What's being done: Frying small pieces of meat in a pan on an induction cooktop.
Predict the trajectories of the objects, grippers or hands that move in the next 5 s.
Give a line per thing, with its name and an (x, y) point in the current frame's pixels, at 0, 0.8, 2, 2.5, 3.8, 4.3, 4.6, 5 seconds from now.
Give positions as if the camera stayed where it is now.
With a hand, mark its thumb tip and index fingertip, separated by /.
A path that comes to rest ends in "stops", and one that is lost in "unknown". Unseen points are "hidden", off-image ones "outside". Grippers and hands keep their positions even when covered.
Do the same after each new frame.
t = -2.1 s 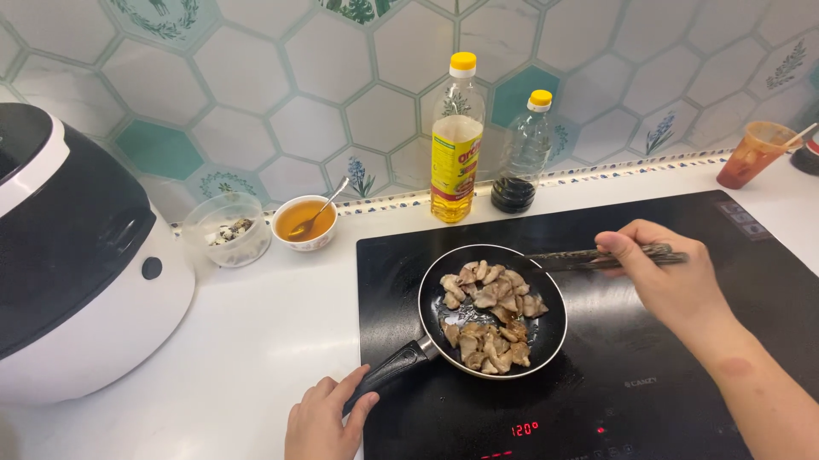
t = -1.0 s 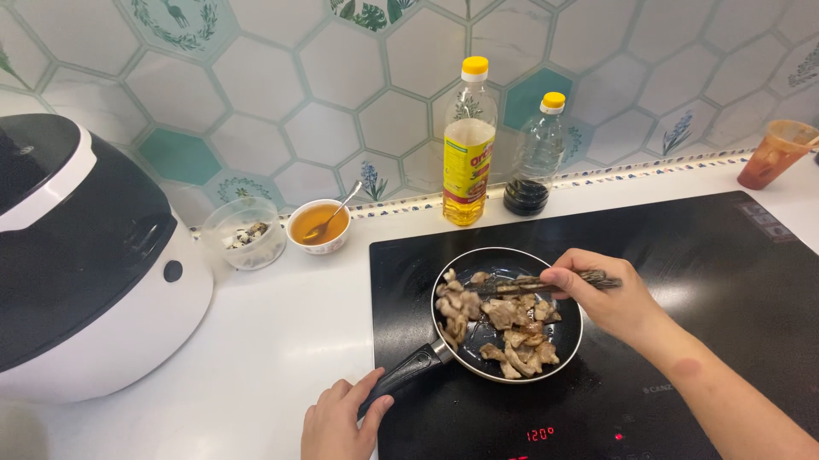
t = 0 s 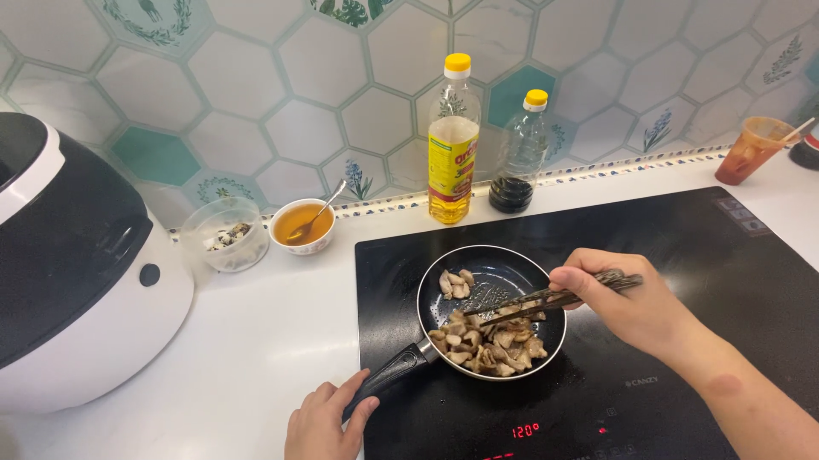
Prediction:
pair of dark chopsticks: (555, 298) (575, 320) (563, 287) (591, 263) (540, 289) (592, 261) (558, 300) (549, 302)
pile of sliced meat pieces: (489, 332) (484, 316) (480, 326) (491, 316) (488, 326) (492, 317) stops
right hand: (558, 275)/(559, 292) (568, 289)/(581, 314) (571, 260)/(570, 279) (592, 247)/(588, 257) (553, 262)/(548, 278) (591, 237)/(586, 250) (563, 279)/(572, 289) (560, 294)/(559, 303)

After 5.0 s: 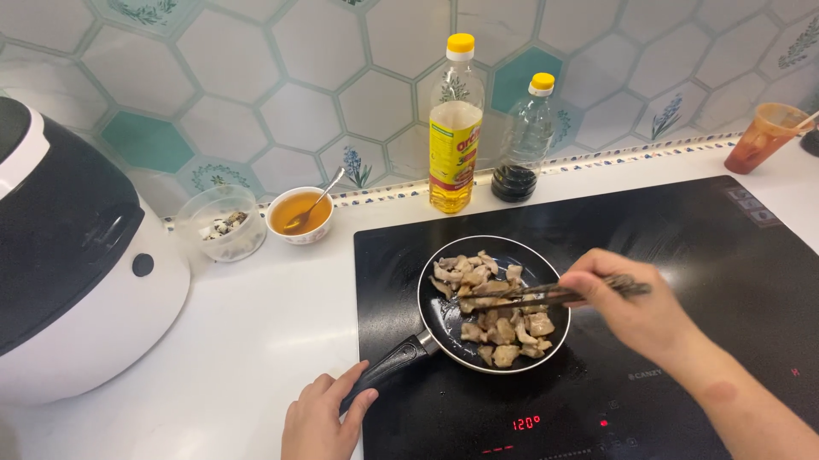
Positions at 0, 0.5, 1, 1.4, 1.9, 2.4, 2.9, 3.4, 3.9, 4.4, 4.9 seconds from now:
pair of dark chopsticks: (555, 294) (597, 317) (573, 279) (567, 286) (564, 296) (584, 296) (606, 269) (596, 313) (601, 261) (564, 282) (615, 253)
pile of sliced meat pieces: (495, 308) (479, 304) (478, 291) (480, 300) (491, 307) (491, 310) (493, 299) (475, 300) (488, 288) (483, 316) (490, 308)
right hand: (567, 285)/(565, 294) (602, 283)/(600, 304) (586, 275)/(580, 280) (568, 280)/(577, 282) (573, 296)/(570, 301) (594, 271)/(598, 285) (616, 250)/(612, 262) (609, 277)/(600, 302) (614, 240)/(608, 254) (575, 253)/(569, 270) (622, 236)/(614, 247)

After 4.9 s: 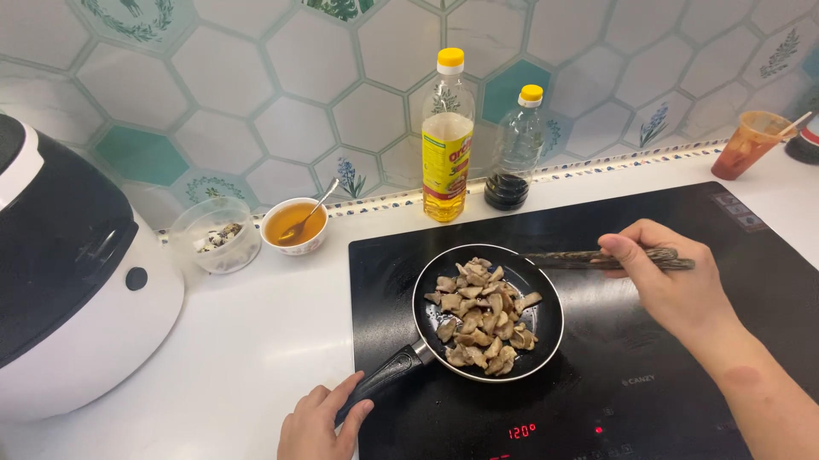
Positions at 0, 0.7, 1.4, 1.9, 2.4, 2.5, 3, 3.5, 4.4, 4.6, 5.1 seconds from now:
pair of dark chopsticks: (601, 261) (546, 312) (549, 308) (600, 278) (603, 399) (601, 411) (572, 427) (623, 308) (608, 289) (597, 309) (612, 299)
pile of sliced meat pieces: (481, 317) (477, 320) (491, 330) (491, 318) stops
small single piece of meat: hidden hidden (459, 387) (459, 387) (459, 387) (459, 387) (470, 405) (523, 298) hidden hidden hidden
left hand: (368, 406)/(359, 371) (368, 407)/(360, 373) (367, 408)/(359, 374) (367, 407)/(359, 376) (368, 405)/(358, 374) (369, 405)/(358, 378) (370, 404)/(358, 376) (368, 406)/(358, 379) (398, 407)/(382, 388) outside/(467, 450) outside
right hand: (607, 244)/(600, 254) (552, 308)/(553, 315) (561, 279)/(556, 295) (624, 242)/(614, 264) (637, 378)/(611, 394) (626, 403)/(610, 411) (583, 434)/(587, 442) (656, 288)/(628, 297) (623, 280)/(614, 279) (593, 294)/(605, 300) (619, 281)/(613, 289)

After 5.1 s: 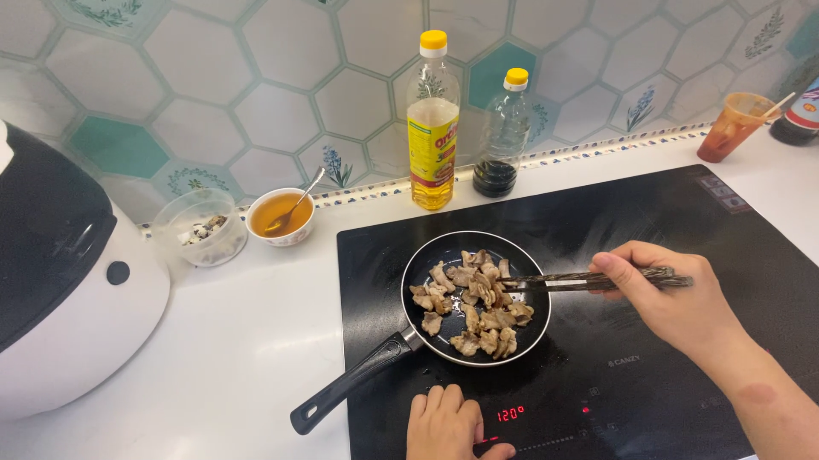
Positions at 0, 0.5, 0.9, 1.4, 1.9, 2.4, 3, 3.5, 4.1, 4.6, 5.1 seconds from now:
pair of dark chopsticks: (594, 280) (583, 260) (502, 292) (522, 275) (509, 291) (534, 272) (562, 301) (568, 246) (522, 301) (555, 295) (558, 264)
pile of sliced meat pieces: (476, 303) (476, 303) (466, 311) (471, 311) (468, 314) (469, 306) (459, 314) (470, 300) (468, 313) (467, 309) (464, 291)
left hand: (508, 459)/(469, 444) (492, 443)/(457, 439) (361, 391)/(344, 359) (358, 390)/(346, 358) stops
right hand: (600, 262)/(596, 270) (598, 244)/(587, 249) (506, 292)/(507, 285) (527, 252)/(519, 265) (519, 287)/(517, 286) (541, 261)/(534, 271) (563, 273)/(558, 292) (574, 233)/(568, 240) (523, 301)/(520, 307) (564, 268)/(559, 287) (569, 245)/(558, 258)

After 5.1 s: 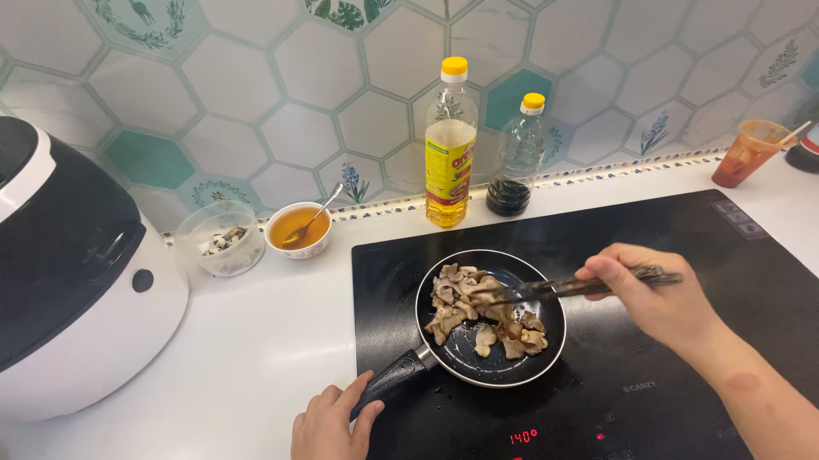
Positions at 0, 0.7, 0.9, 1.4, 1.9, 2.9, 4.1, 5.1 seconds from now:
pair of dark chopsticks: (578, 286) (523, 332) (563, 289) (570, 310) (585, 278) (596, 295) (548, 298) (558, 337)
pile of sliced meat pieces: (484, 310) (486, 335) (500, 329) (490, 331) (494, 320) (497, 324) (478, 332) (484, 331)
right hand: (590, 268)/(578, 281) (533, 309)/(529, 324) (569, 272)/(561, 283) (567, 288)/(568, 301) (587, 265)/(581, 272) (586, 259)/(588, 277) (549, 274)/(547, 290) (561, 309)/(560, 325)

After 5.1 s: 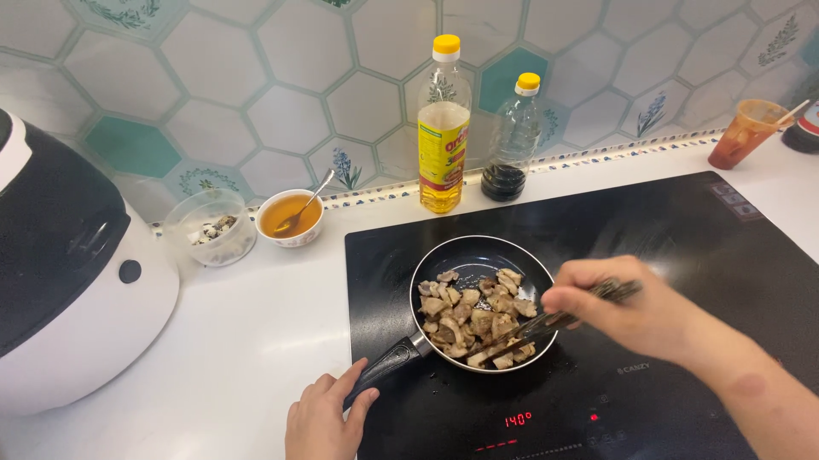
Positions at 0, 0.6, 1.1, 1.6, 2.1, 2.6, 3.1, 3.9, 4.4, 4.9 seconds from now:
pair of dark chopsticks: (553, 321) (573, 291) (570, 270) (546, 278) (560, 254) (535, 294) (590, 242) (554, 251) (516, 302) (566, 286)
pile of sliced meat pieces: (477, 316) (470, 308) (466, 292) (476, 310) (492, 302) (486, 311) (493, 303) (488, 307) (484, 315) (484, 313)
right hand: (556, 292)/(555, 308) (577, 272)/(578, 281) (580, 254)/(571, 264) (551, 250)/(548, 271) (569, 237)/(562, 245) (546, 261)/(540, 280) (596, 223)/(591, 233) (563, 235)/(558, 244) (522, 293)/(530, 301) (566, 268)/(578, 283)

